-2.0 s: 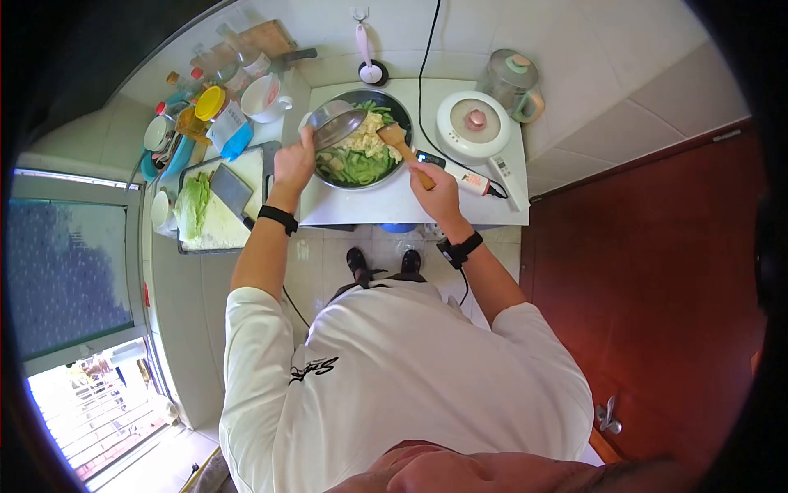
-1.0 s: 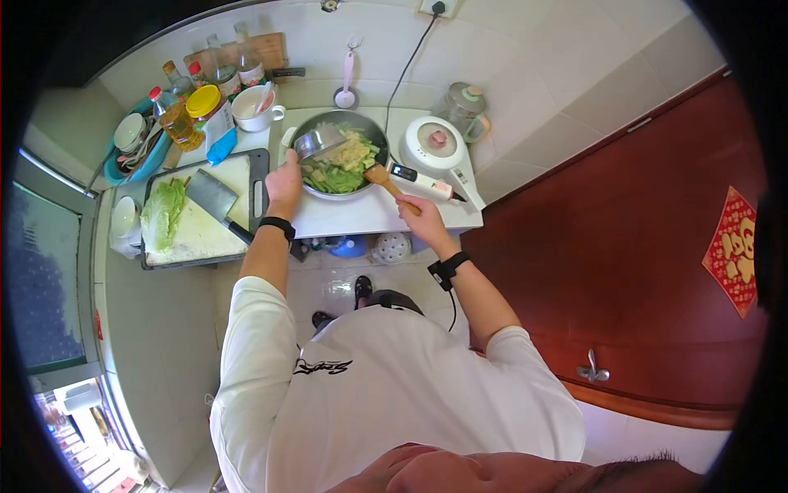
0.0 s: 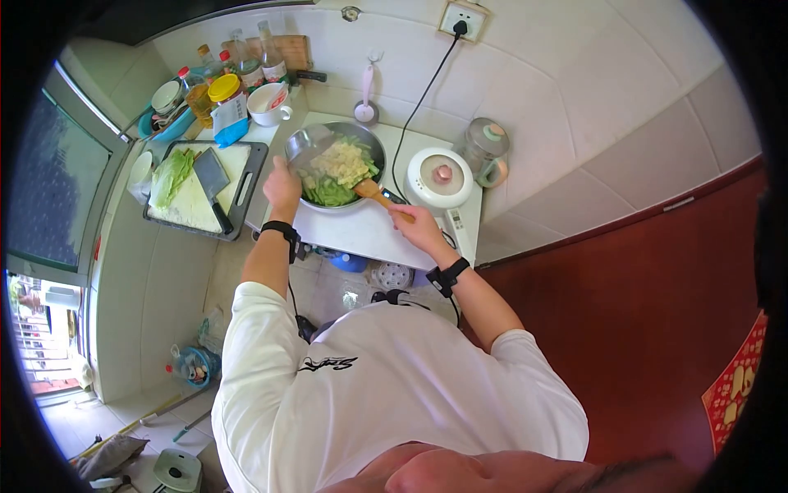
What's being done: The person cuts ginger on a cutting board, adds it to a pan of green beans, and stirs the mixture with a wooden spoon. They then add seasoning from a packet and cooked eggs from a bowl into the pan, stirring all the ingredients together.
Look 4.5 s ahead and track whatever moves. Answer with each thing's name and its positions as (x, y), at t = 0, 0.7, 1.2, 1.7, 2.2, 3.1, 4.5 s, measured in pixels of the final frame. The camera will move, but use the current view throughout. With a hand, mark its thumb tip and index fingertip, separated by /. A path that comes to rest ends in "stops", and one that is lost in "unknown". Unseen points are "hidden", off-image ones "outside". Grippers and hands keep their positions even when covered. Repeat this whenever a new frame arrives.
small stainless steel bowl: (309, 147) (294, 201) (367, 233) (375, 231) stops
wooden spatula: (382, 200) (389, 187) (385, 164) (349, 166) (356, 189) (342, 198) (336, 174)
left hand: (289, 167)/(283, 165) (285, 226)/(286, 224) (352, 246)/(351, 248) (310, 254)/(314, 255) (190, 216)/(194, 212) (195, 177)/(195, 175) (195, 178)/(195, 179)
right hand: (394, 216)/(389, 209) (409, 195)/(407, 188) (397, 161)/(399, 156) (357, 169)/(363, 162) (364, 189)/(371, 182) (352, 198)/(359, 199) (345, 183)/(352, 184)

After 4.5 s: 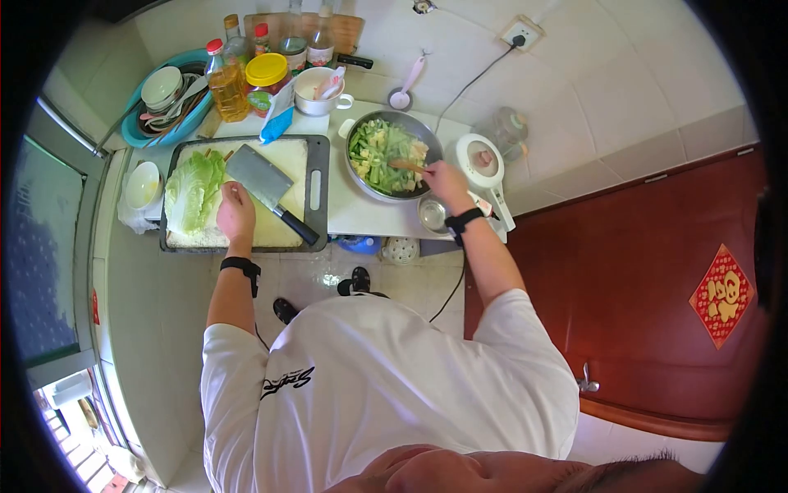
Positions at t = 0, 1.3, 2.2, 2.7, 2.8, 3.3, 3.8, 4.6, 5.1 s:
wooden spatula: (411, 166) (401, 155) (410, 144) (389, 180) (383, 161) (403, 149) (408, 182) (428, 183) (399, 166)
right hand: (425, 175)/(428, 175) (409, 160)/(415, 160) (419, 155)/(423, 155) (395, 180)/(403, 183) (397, 170)/(405, 174) (409, 159)/(417, 162) (421, 188)/(426, 188) (441, 186)/(443, 181) (408, 176)/(412, 173)

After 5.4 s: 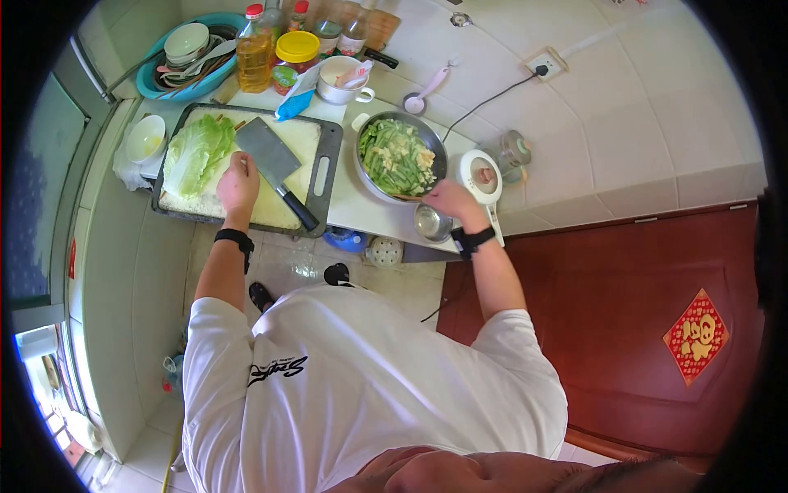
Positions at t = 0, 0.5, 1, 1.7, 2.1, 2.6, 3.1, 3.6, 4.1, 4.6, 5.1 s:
wooden spatula: (416, 198) (400, 163) (402, 153) (419, 193) (450, 169) (416, 141) (416, 159) (428, 164) (438, 171) (429, 148) (427, 178)
right hand: (424, 198)/(431, 201) (407, 174)/(410, 178) (413, 166)/(419, 170) (432, 195)/(435, 197) (463, 174)/(464, 168) (430, 156)/(431, 150) (428, 162)/(428, 162) (436, 172)/(438, 169) (447, 178)/(449, 178) (435, 156)/(436, 156) (435, 188)/(437, 186)

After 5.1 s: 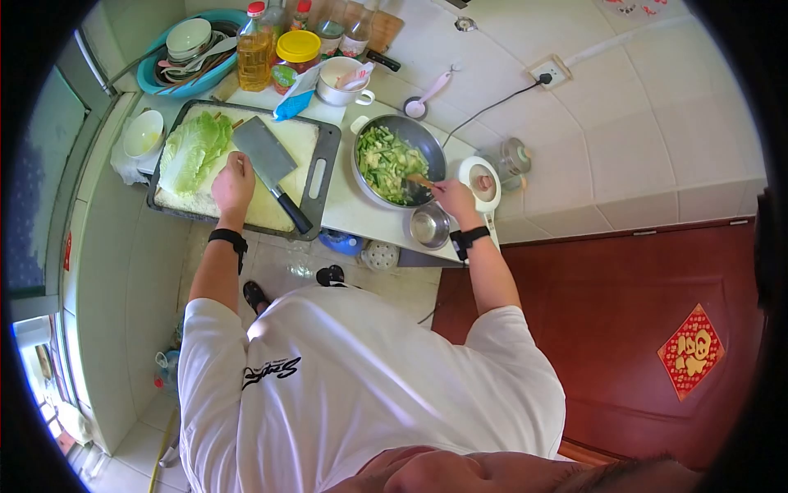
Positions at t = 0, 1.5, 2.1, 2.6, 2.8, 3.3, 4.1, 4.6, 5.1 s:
wooden spatula: (425, 184) (419, 199) (417, 169) (409, 163) (394, 156) (397, 167) (395, 155) (385, 156) (398, 176)
right hand: (432, 194)/(435, 192) (431, 210)/(433, 208) (426, 178)/(430, 180) (420, 172)/(420, 173) (399, 166)/(403, 168) (405, 180)/(411, 182) (408, 166)/(412, 168) (398, 168)/(401, 168) (415, 190)/(418, 191)

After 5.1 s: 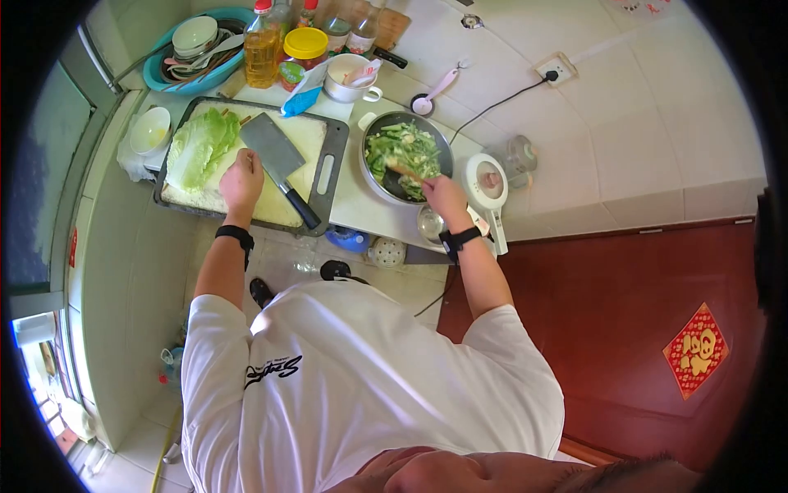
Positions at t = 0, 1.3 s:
wooden spatula: (406, 173) (427, 171)
right hand: (423, 187)/(426, 187) (443, 182)/(445, 180)

